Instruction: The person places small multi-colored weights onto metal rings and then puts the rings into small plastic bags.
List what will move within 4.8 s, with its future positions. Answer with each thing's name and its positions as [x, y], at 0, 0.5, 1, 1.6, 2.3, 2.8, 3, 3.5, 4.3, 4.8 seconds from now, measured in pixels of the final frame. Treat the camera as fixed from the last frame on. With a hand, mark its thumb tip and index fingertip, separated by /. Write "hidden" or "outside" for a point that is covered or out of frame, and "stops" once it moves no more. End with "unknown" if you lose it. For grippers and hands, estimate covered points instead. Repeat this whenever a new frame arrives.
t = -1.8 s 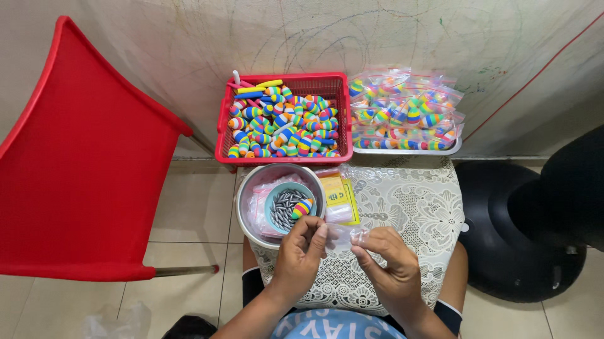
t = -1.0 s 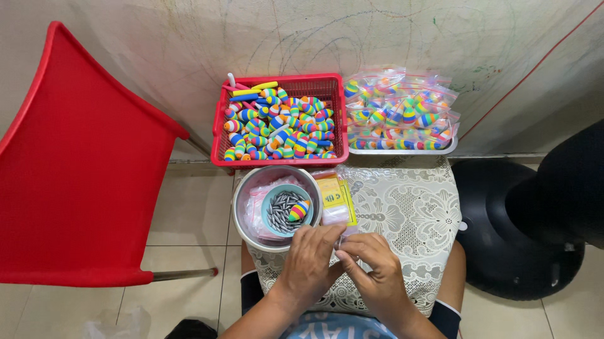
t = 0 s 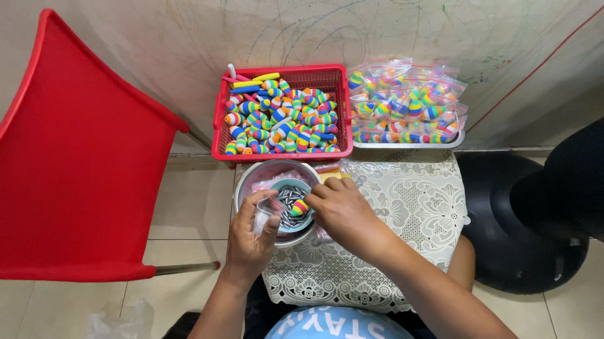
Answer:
striped foam float with green tip and red band: [300, 207] [294, 205] [336, 198] [359, 196] [359, 208] [337, 218] [334, 223] [313, 219] [321, 233] [330, 241]
small clear zip bag: [267, 214] [267, 217] [304, 211] [305, 214] [311, 215] [319, 222] [332, 223] [319, 221] [326, 227] [333, 232]
left hand: [276, 219]/[276, 194] [278, 224]/[271, 195] [323, 219]/[309, 187] [323, 223]/[308, 194] [328, 225]/[313, 194] [342, 227]/[330, 197] [345, 229]/[344, 197] [325, 229]/[323, 215] [328, 229]/[325, 205] [330, 222]/[330, 225]
right hand: [314, 215]/[313, 208] [294, 215]/[294, 203] [341, 207]/[346, 182] [368, 209]/[374, 190] [360, 219]/[360, 194] [339, 225]/[345, 210] [328, 234]/[340, 223] [338, 234]/[332, 228] [339, 237]/[340, 234] [337, 245]/[343, 239]

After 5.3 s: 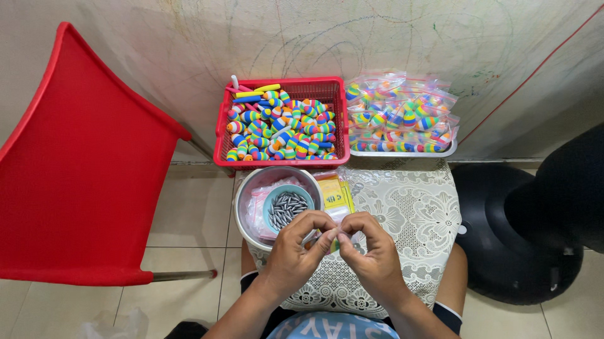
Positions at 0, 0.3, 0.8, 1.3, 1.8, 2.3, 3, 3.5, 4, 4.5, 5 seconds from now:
striped foam float with green tip and red band: [332, 244] [332, 246] [334, 247] [329, 240] [289, 223] [329, 250] [414, 123] hidden hidden hidden hidden
small clear zip bag: [334, 238] [334, 241] [336, 242] [331, 235] [289, 218] [331, 244] [417, 121] hidden hidden hidden hidden
left hand: [336, 233]/[334, 234] [336, 234]/[335, 235] [338, 235]/[336, 237] [329, 228]/[328, 229] [282, 204]/[287, 208] [329, 240]/[328, 237] [297, 227]/[290, 211] [297, 231]/[292, 214] [305, 234]/[300, 216] [303, 232]/[295, 212] [299, 240]/[292, 220]
right hand: [340, 237]/[341, 236] [338, 239]/[340, 240] [338, 239]/[341, 243] [340, 241]/[343, 245] [345, 242]/[348, 247] [333, 244]/[331, 243] [429, 121]/[427, 122] [383, 116]/[388, 116] [377, 119]/[381, 121] [398, 114]/[407, 107] [378, 125]/[378, 124]

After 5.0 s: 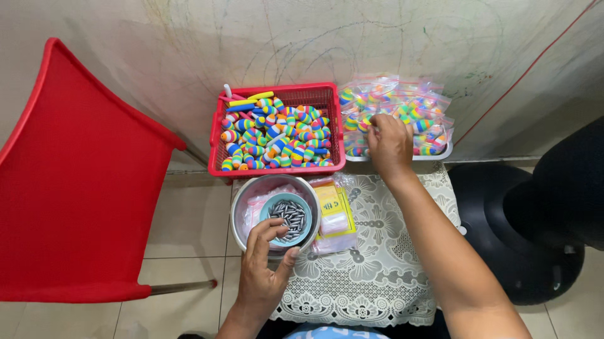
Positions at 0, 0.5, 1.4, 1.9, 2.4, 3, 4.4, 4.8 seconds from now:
left hand: [294, 250]/[286, 229] [292, 253]/[288, 232] [284, 250]/[278, 232] [247, 232]/[241, 221] [248, 205]/[240, 199] [227, 291]/[229, 291] [239, 203]/[232, 192] [238, 195]/[232, 183]
right hand: [371, 129]/[371, 128] [375, 133]/[373, 129] [379, 209]/[384, 195] [380, 209]/[384, 198] [381, 210]/[380, 205] stops

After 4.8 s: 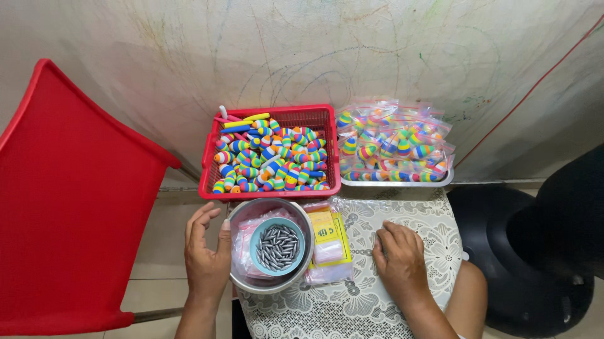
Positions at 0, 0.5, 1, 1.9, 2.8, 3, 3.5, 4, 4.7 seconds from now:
striped foam float with wide blue band: hidden hidden [258, 146] [256, 142] [275, 237] [279, 245] stops
left hand: [225, 225]/[219, 212] [239, 256]/[234, 240] [257, 207]/[250, 193] [257, 153]/[252, 137] [279, 247]/[264, 231] [235, 230]/[235, 225] [269, 214]/[270, 210] [290, 214]/[282, 217] [290, 216]/[274, 227]
right hand: [376, 243]/[377, 232] [373, 244]/[377, 230] [363, 247]/[370, 238] [363, 251]/[371, 237] [350, 243]/[357, 229] [358, 240]/[358, 237] stops

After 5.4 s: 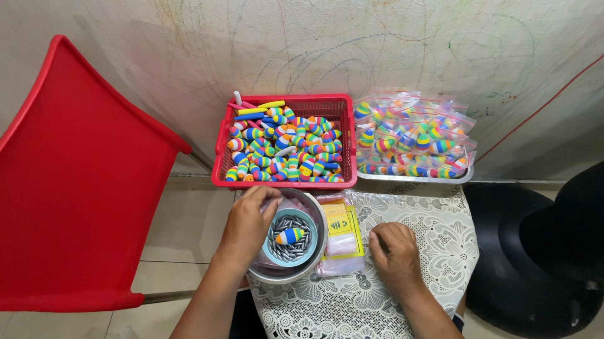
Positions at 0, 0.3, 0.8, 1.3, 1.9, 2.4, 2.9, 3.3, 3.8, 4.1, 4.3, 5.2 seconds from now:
small clear zip bag: [277, 201] [271, 196] [301, 230] [340, 246] [338, 244] [342, 245] [341, 245] [337, 248] [335, 248] [339, 248] [340, 248] [333, 249]
left hand: [278, 202]/[279, 196] [264, 189]/[253, 179] [306, 226]/[300, 230] [338, 265]/[348, 235] [321, 241]/[317, 240] [326, 244]/[323, 244] [323, 247]/[325, 244] [318, 248]/[322, 250] [345, 258]/[344, 225] [349, 257]/[343, 233] [347, 259]/[343, 232] [322, 256]/[318, 260]
right hand: [371, 235]/[371, 235] [371, 236]/[371, 237] [335, 263]/[339, 248] [347, 245]/[346, 234] [359, 238]/[356, 228] [365, 238]/[361, 236] [365, 241]/[363, 237] [355, 244]/[359, 251] [336, 244]/[344, 252] [341, 264]/[372, 245] [340, 265]/[364, 248] [358, 266]/[368, 251]

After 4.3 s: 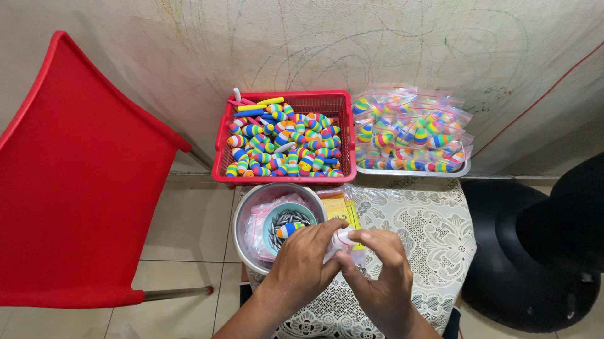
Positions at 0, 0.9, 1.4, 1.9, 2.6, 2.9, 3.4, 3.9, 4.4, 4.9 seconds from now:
striped foam float with wide blue band: [290, 230] [290, 230] [290, 230] [290, 230] [290, 230] [290, 230] [290, 230] [290, 230] [285, 230] [316, 220]
small clear zip bag: [342, 240] [334, 241] [335, 246] [343, 253] [352, 243] [352, 249] [347, 257] [333, 255] [270, 236] [264, 237]
left hand: [348, 251]/[344, 225] [323, 249]/[319, 253] [326, 256]/[322, 254] [330, 256]/[329, 250] [318, 243]/[318, 241] [361, 276]/[351, 226] [360, 276]/[354, 246] [344, 269]/[336, 242] [289, 247]/[272, 214] [285, 242]/[265, 210]
right hand: [341, 256]/[365, 239] [359, 258]/[368, 243] [358, 263]/[363, 237] [367, 266]/[368, 253] [384, 253]/[387, 238] [358, 267]/[359, 246] [356, 270]/[356, 251] [368, 264]/[367, 241] [290, 236]/[288, 227] [314, 230]/[312, 207]

